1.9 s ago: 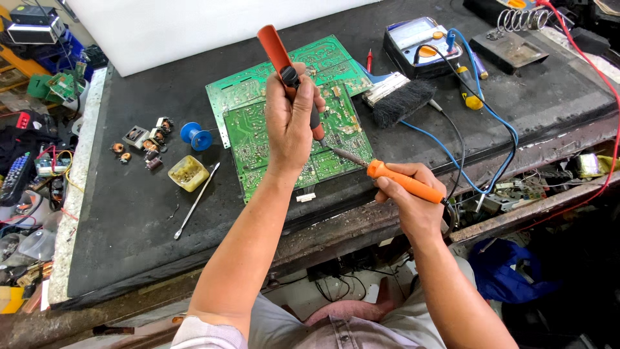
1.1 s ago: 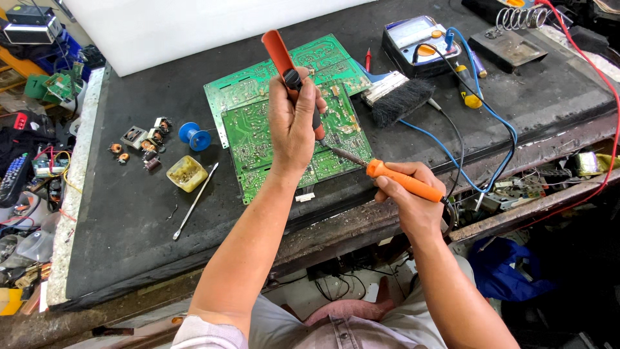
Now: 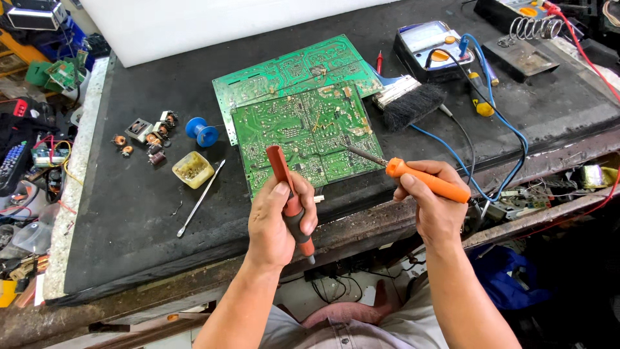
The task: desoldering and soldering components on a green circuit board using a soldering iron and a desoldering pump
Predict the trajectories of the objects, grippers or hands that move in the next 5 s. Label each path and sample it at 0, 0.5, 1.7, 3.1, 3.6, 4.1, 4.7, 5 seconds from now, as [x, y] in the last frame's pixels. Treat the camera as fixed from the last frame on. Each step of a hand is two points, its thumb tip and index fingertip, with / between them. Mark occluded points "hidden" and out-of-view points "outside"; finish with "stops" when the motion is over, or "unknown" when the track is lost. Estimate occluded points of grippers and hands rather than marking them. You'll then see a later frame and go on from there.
orange-handled soldering iron: [409, 174] [401, 172] [390, 173] [390, 177] stops
red and black desoldering pump: [292, 205] [227, 196] [226, 200] [227, 201] [226, 201] [228, 201] [220, 162] [255, 115]
left hand: [285, 185]/[304, 192] [244, 179]/[234, 159] [234, 183]/[230, 167] [234, 185]/[231, 169] [234, 186]/[231, 169] [237, 187]/[233, 169] [234, 154]/[230, 137] [267, 113]/[269, 96]
right hand: [404, 176]/[412, 163] [397, 171]/[404, 163] [385, 179]/[393, 162] [383, 186]/[392, 169] [384, 186]/[393, 169] [384, 185]/[392, 168] stops

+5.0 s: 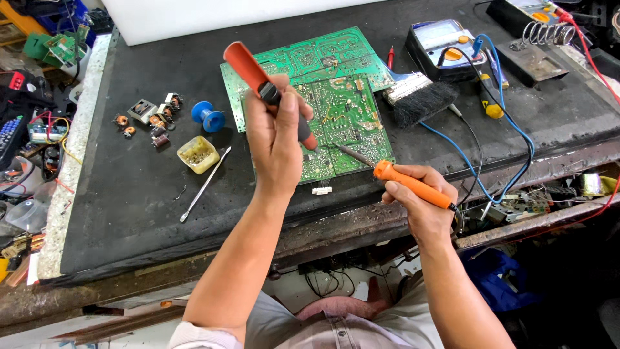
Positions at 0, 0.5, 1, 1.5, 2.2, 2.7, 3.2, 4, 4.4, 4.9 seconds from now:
orange-handled soldering iron: [396, 176] [396, 178] [395, 177] [431, 176] [398, 180] [397, 171] [406, 166] [401, 168] [400, 170] [405, 158]
red and black desoldering pump: [276, 101] [296, 91] [300, 90] [330, 97] [270, 180] [242, 178] [232, 184] stops
left hand: [289, 99]/[291, 82] [310, 88]/[307, 75] [312, 90]/[311, 75] [348, 112]/[352, 103] [261, 159]/[282, 166] [260, 160]/[256, 152] [235, 164]/[233, 152] [238, 167]/[236, 155] [238, 168]/[238, 156] [242, 170]/[242, 158]
right hand: [389, 183]/[399, 166] [389, 184]/[400, 168] [389, 182]/[401, 165] [424, 180]/[434, 166] [387, 184]/[398, 168] [389, 175]/[396, 160] [405, 166]/[409, 158] [399, 169]/[404, 160] [398, 173]/[403, 160] [403, 167]/[406, 150]

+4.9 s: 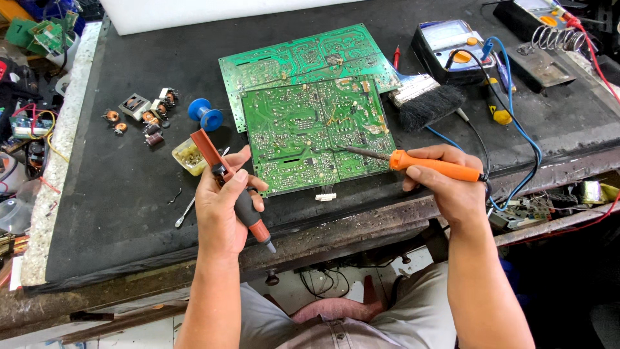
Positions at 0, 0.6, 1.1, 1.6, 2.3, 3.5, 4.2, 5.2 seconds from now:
orange-handled soldering iron: [413, 163] [416, 130] [410, 113] [403, 99] [402, 90] [408, 182] [396, 189] [395, 197]
red and black desoldering pump: [233, 190] [237, 190] [237, 190] [237, 184] [239, 180] [240, 192] [242, 196] [313, 86]
left hand: [243, 173]/[242, 160] [244, 172]/[245, 159] [245, 173]/[245, 160] [245, 169]/[246, 158] [244, 164]/[246, 153] [250, 173]/[249, 161] [262, 178]/[256, 165] [327, 85]/[328, 68]
right hand: [411, 172]/[414, 154] [419, 133]/[412, 121] [413, 113]/[402, 103] [409, 101]/[397, 100] [404, 94]/[392, 94] [405, 183]/[413, 173] [389, 189]/[400, 176] [384, 203]/[393, 188]

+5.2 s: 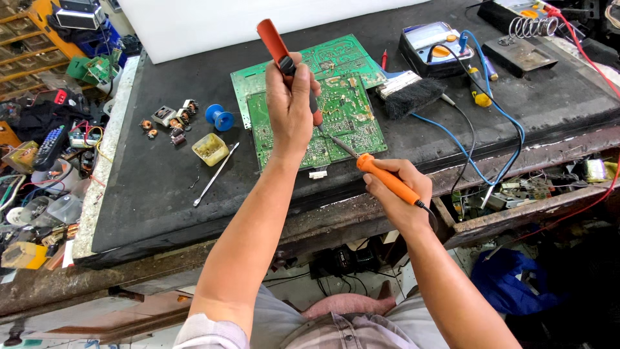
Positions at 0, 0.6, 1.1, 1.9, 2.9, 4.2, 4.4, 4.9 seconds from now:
orange-handled soldering iron: [377, 172] [372, 169] [357, 170] [374, 157] [375, 156] [375, 155] [374, 165] [415, 145]
red and black desoldering pump: [292, 75] [297, 80] [307, 76] [308, 78] [306, 73] [312, 72] [338, 72] [284, 159]
left hand: [301, 73]/[303, 61] [309, 77]/[310, 68] [318, 77]/[319, 66] [319, 79]/[321, 68] [318, 73]/[319, 62] [323, 73]/[325, 63] [348, 91]/[352, 85] [245, 146]/[298, 163]
right hand: [367, 177]/[375, 164] [367, 177]/[367, 165] [354, 178]/[351, 167] [370, 170]/[367, 154] [372, 169]/[365, 149] [372, 170]/[366, 151] [372, 179]/[369, 161] [410, 159]/[419, 138]

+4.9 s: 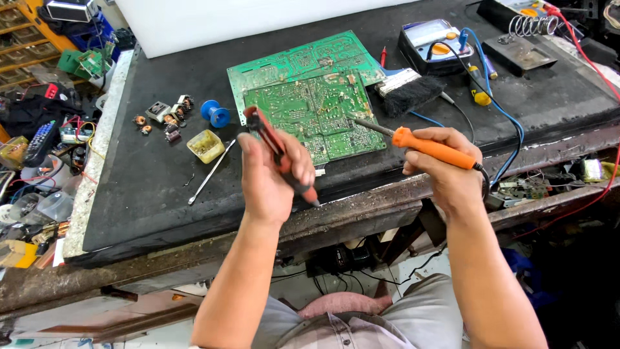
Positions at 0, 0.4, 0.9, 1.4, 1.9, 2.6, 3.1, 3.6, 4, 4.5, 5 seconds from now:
orange-handled soldering iron: [415, 142] [411, 150] [412, 153] [415, 153] [421, 150] [409, 154] [402, 154] [399, 158] [400, 156] [396, 157] [398, 151]
red and black desoldering pump: [282, 155] [285, 195] [300, 178] stops
left hand: [242, 141]/[297, 159] [281, 173]/[297, 174] [319, 180]/[312, 180] [315, 182]/[311, 186] [316, 184]/[312, 184] stops
right hand: [409, 156]/[418, 135] [405, 150]/[417, 140] [410, 147]/[416, 146] [413, 146]/[421, 147] [419, 142]/[427, 143] [408, 148]/[414, 148] [401, 148]/[407, 147] [394, 157]/[402, 147] [394, 156]/[403, 146] [392, 156]/[398, 147] [397, 152]/[401, 144]

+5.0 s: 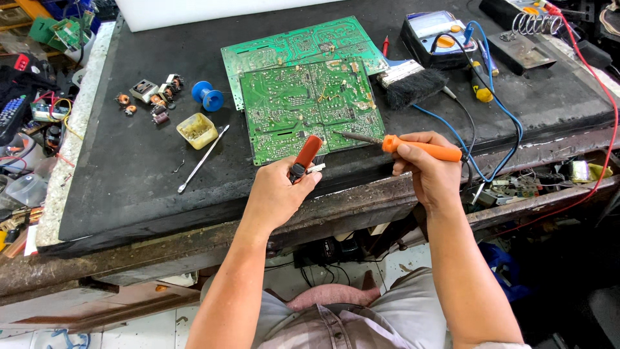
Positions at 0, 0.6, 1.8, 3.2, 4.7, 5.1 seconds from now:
orange-handled soldering iron: [402, 146] [405, 133] [401, 146] [408, 149] [402, 157] [405, 152]
red and black desoldering pump: [297, 171] [298, 171] [309, 74] [293, 162] [301, 161] [302, 161]
left hand: [313, 175]/[308, 175] [313, 177]/[310, 177] [319, 72]/[320, 62] [314, 146]/[309, 151] [322, 169]/[321, 167] [321, 169]/[321, 168]
right hand: [401, 147]/[404, 139] [404, 141]/[404, 126] [399, 152]/[402, 139] [405, 150]/[411, 141] [392, 163]/[402, 147] [400, 159]/[407, 143]

